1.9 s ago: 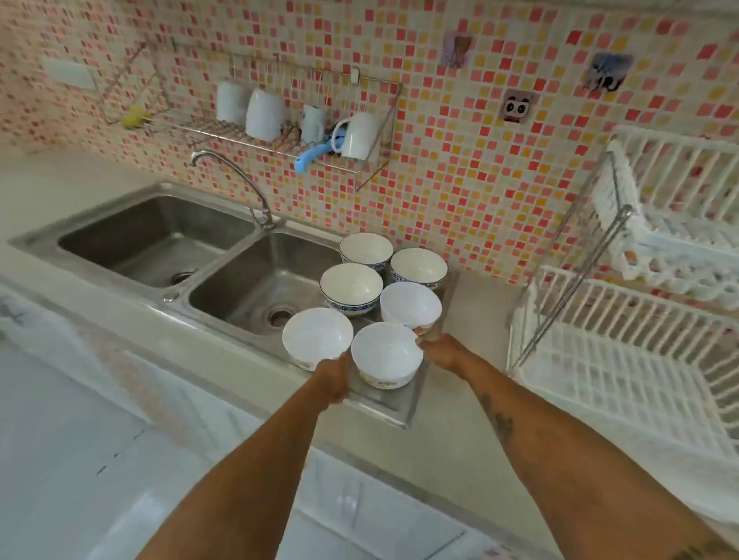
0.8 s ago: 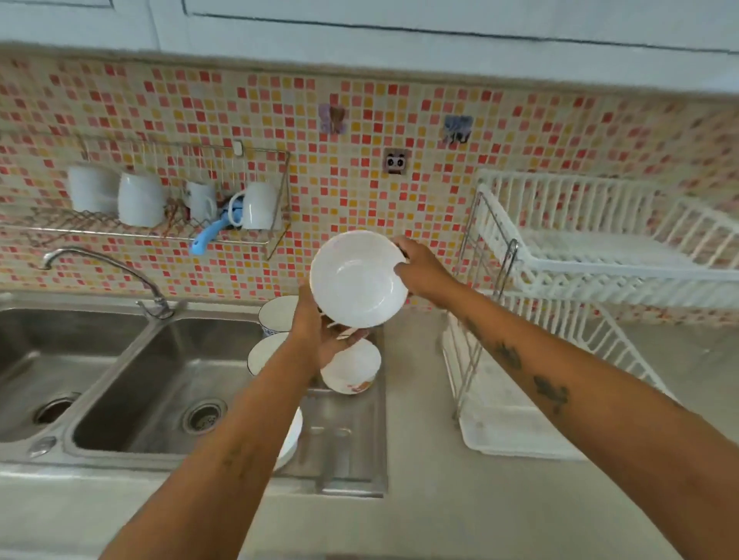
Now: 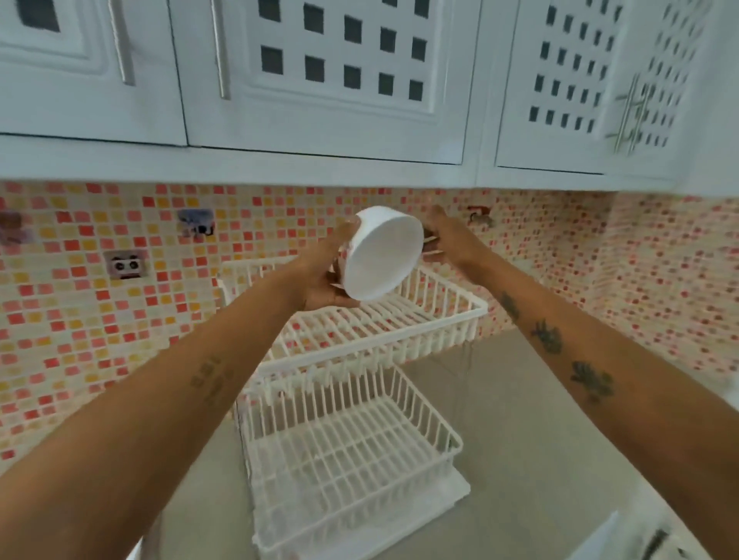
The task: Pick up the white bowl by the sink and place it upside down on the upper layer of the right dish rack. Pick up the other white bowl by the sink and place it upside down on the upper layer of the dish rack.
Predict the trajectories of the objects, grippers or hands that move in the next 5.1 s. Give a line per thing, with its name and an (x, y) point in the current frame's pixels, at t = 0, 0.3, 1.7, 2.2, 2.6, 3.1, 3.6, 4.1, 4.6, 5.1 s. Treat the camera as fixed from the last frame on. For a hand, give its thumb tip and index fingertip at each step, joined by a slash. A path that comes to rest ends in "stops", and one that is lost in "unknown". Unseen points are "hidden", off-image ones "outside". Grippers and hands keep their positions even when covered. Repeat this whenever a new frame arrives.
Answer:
white bowl with floral print: (381, 254) (403, 277) (406, 314) stops
white bowl with floral print: outside outside outside outside outside outside outside (135, 273) (383, 250) (412, 287)
left hand: (359, 226)/(361, 248) (406, 266)/(378, 274) (284, 295)/(276, 306) outside outside outside outside (100, 239)/(171, 259) (359, 218)/(366, 244) (429, 291)/(390, 263)
right hand: (430, 203)/(405, 233) (422, 234)/(416, 266) (286, 251)/(272, 253) outside outside outside outside (213, 244)/(183, 218) (431, 201)/(399, 216) (415, 254)/(416, 273)

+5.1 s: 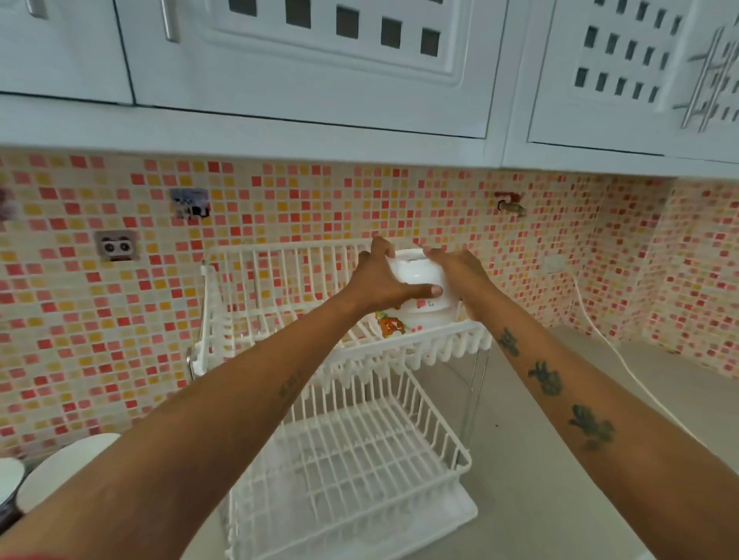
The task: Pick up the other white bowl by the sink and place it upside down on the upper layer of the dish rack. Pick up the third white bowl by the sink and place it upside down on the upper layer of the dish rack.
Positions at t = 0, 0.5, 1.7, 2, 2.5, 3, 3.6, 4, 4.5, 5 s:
white bowl with orange print: outside outside outside outside outside (58, 559) (44, 548) outside (229, 229) (406, 234)
left hand: (440, 288)/(397, 253) (433, 318)/(402, 262) (134, 201)/(157, 214) outside outside outside outside outside (204, 200)/(258, 229) (393, 207)/(384, 220)
right hand: (426, 243)/(428, 266) (429, 276)/(431, 278) (196, 209)/(185, 210) outside (37, 492)/(70, 490) (83, 510)/(90, 516) (82, 502)/(92, 498) outside/(36, 323) (287, 194)/(311, 193) (464, 195)/(429, 216)

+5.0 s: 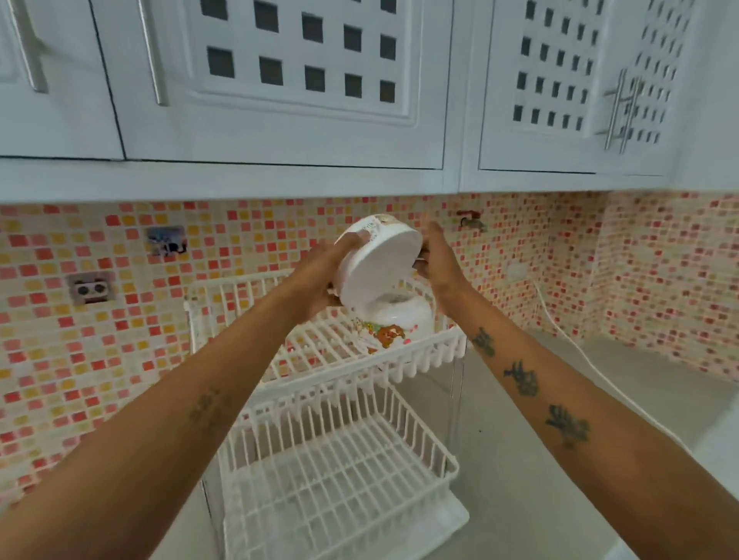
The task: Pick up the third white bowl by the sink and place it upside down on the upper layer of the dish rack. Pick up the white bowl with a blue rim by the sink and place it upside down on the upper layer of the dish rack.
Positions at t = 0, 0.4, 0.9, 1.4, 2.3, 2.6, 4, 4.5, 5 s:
white bowl with orange print: (379, 261) (399, 291) (397, 308) stops
left hand: (366, 237)/(358, 248) (415, 309)/(385, 264) (413, 323)/(380, 279) (410, 326)/(376, 284) outside outside outside outside outside
right hand: (426, 222)/(398, 242) (403, 257)/(404, 281) (403, 281)/(405, 294) (404, 281)/(406, 295) outside outside outside outside (66, 272)/(35, 267)

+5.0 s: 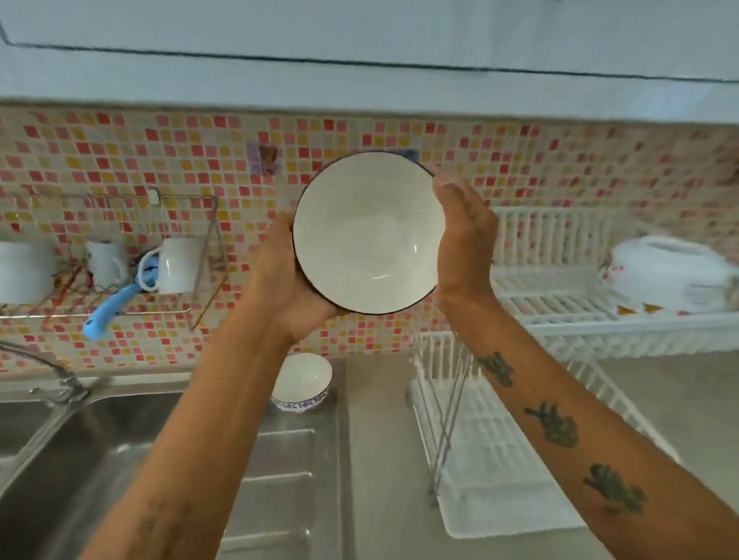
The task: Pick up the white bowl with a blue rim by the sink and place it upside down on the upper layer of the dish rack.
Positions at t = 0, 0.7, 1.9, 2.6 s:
white bowl with blue rim: (369, 232) (542, 214) (542, 283) (534, 289)
left hand: (317, 212)/(357, 204) (516, 170)/(529, 209) (553, 316)/(501, 241) (535, 318)/(496, 247)
right hand: (435, 182)/(418, 175) (620, 170)/(572, 182) (534, 258)/(521, 264) (531, 264)/(517, 272)

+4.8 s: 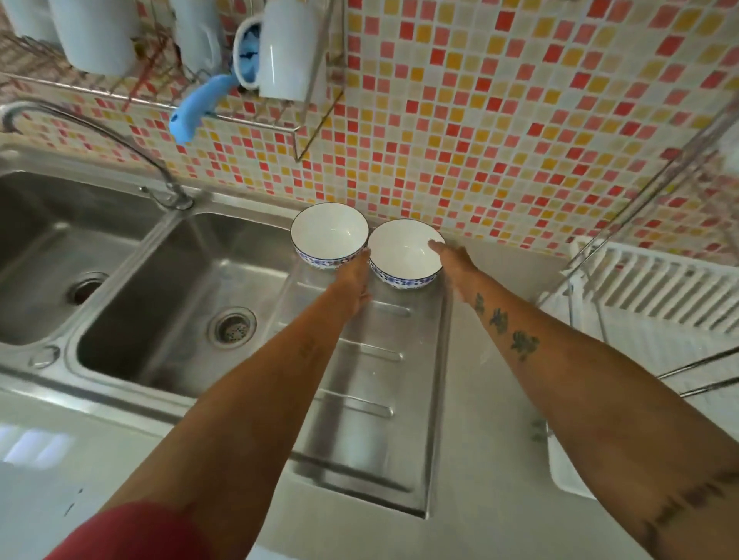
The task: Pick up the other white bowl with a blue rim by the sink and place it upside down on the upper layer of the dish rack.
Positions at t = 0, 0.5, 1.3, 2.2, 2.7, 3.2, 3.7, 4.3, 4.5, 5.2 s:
white bowl with blue rim: (405, 252) (405, 249) (436, 202) outside outside outside outside outside outside outside
left hand: (372, 246)/(367, 258) (385, 267)/(378, 260) (400, 214)/(399, 216) outside unknown
right hand: (424, 239)/(438, 248) (426, 269)/(433, 255) (475, 229)/(472, 203) unknown

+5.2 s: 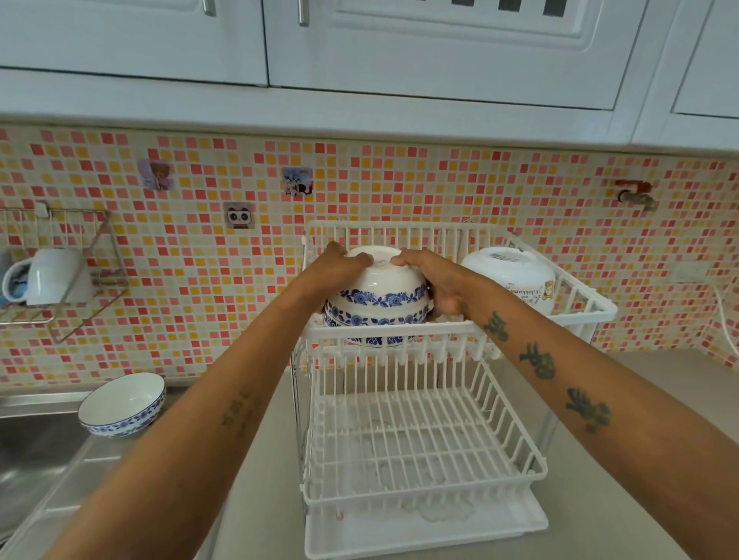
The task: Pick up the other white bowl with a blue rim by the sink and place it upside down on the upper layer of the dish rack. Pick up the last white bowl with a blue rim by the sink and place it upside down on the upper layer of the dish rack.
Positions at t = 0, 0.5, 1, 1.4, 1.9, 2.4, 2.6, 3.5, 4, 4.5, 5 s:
white bowl with blue rim: (121, 404) (121, 404) (121, 404) (121, 404) (121, 404) (120, 399) (123, 401) (152, 357) (134, 320) (280, 235) (388, 219)
left hand: (367, 255)/(345, 252) (360, 235)/(329, 234) (110, 242)/(117, 258) (4, 347)/(22, 394) (52, 374)/(69, 398) (73, 379)/(91, 389) (84, 389)/(88, 396) (83, 346)/(136, 358) (82, 290)/(145, 308) (203, 177)/(270, 227) (419, 232)/(346, 185)
right hand: (391, 261)/(387, 271) (373, 233)/(384, 217) (105, 238)/(114, 221) (101, 349)/(124, 338) (137, 379)/(179, 357) (135, 384)/(176, 373) (135, 396)/(164, 381) (187, 351)/(188, 329) (198, 318)/(177, 266) (354, 201)/(330, 191) (450, 181)/(412, 205)

